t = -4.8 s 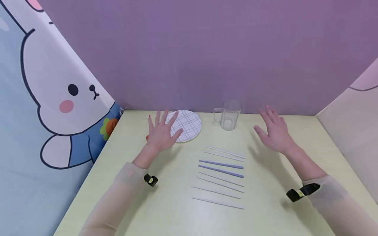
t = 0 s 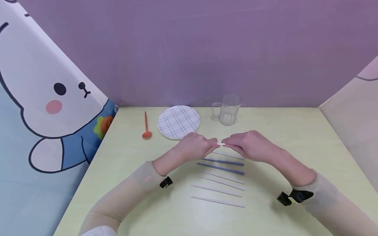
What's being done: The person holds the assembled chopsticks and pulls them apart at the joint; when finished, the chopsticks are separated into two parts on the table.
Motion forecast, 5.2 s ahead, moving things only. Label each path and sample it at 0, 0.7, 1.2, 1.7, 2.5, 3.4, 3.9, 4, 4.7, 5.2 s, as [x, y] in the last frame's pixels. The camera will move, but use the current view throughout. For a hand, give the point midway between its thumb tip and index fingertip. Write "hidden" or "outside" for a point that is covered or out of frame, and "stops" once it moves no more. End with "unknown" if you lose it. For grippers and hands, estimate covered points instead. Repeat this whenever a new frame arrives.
white chopstick tip half: [218, 145] [218, 145] [216, 142] [221, 140] [219, 140] [219, 138] stops
white chopstick handle half: [224, 145] [224, 145] [223, 142] [226, 140] [226, 140] stops

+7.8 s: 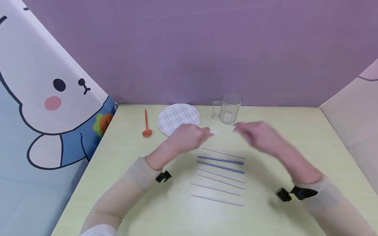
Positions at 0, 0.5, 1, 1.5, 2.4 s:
white chopstick tip half: [211, 132] [180, 134] [182, 141] [182, 148] [182, 148]
white chopstick handle half: hidden [263, 135] [259, 141] [254, 149] [255, 151]
left hand: [202, 137] [181, 135] [184, 143] [182, 149] [181, 150]

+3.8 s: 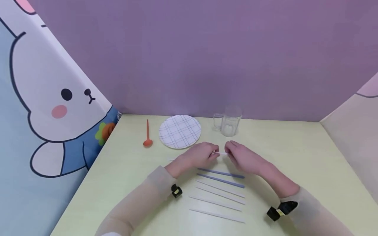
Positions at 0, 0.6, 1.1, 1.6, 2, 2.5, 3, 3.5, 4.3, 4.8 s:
white chopstick tip half: [171, 160] [171, 160] [171, 160] [171, 160] [171, 160] [171, 160] [171, 160] [186, 154] [179, 153] [179, 153]
white chopstick tip half: hidden [220, 148] [221, 147] [214, 143] [190, 146] [182, 162] [181, 164] [184, 159] [177, 156] [177, 156]
white chopstick handle half: hidden [225, 149] [225, 148] [237, 144] [260, 142] [256, 159] [255, 168] [254, 169] hidden hidden

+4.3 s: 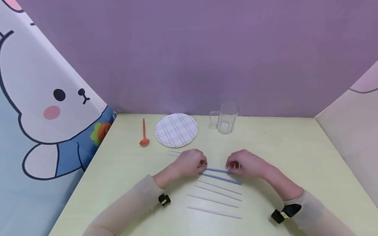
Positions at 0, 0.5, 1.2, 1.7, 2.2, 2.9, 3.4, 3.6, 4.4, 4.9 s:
blue chopstick tip half: [209, 169] [210, 167] [211, 152] [211, 152] [215, 151] [216, 150] [216, 150] [216, 151] [189, 147] [182, 152]
blue chopstick handle half: [227, 172] [225, 167] [226, 153] [226, 153] [222, 151] [222, 150] [222, 150] [222, 151] [246, 144] [255, 150]
left hand: [204, 167] [205, 167] [215, 154] [215, 154] [216, 153] [216, 152] [216, 152] [215, 152] [188, 148] [184, 151]
right hand: [228, 170] [225, 168] [219, 155] [219, 156] [220, 154] [220, 153] [220, 153] [220, 153] [245, 148] [250, 152]

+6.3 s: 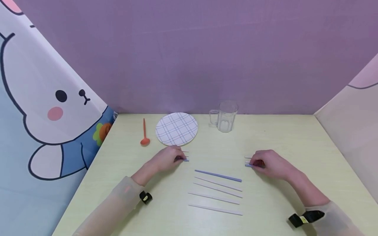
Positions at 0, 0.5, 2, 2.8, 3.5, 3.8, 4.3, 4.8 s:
blue chopstick tip half: [181, 160] hidden [173, 161] stops
blue chopstick tip half: [207, 172] [207, 172] [209, 147] [209, 153] [190, 156] [182, 160] [177, 164] [177, 164]
blue chopstick handle half: [230, 178] [230, 178] [228, 150] [230, 156] [244, 159] [250, 163] [254, 168] [254, 170]
left hand: [182, 160] [198, 165] [214, 149] [213, 154] [192, 157] [184, 162] [179, 165] [178, 165]
right hand: [251, 168] [229, 169] [222, 151] [224, 157] [238, 160] [243, 164] [248, 170] [248, 171]

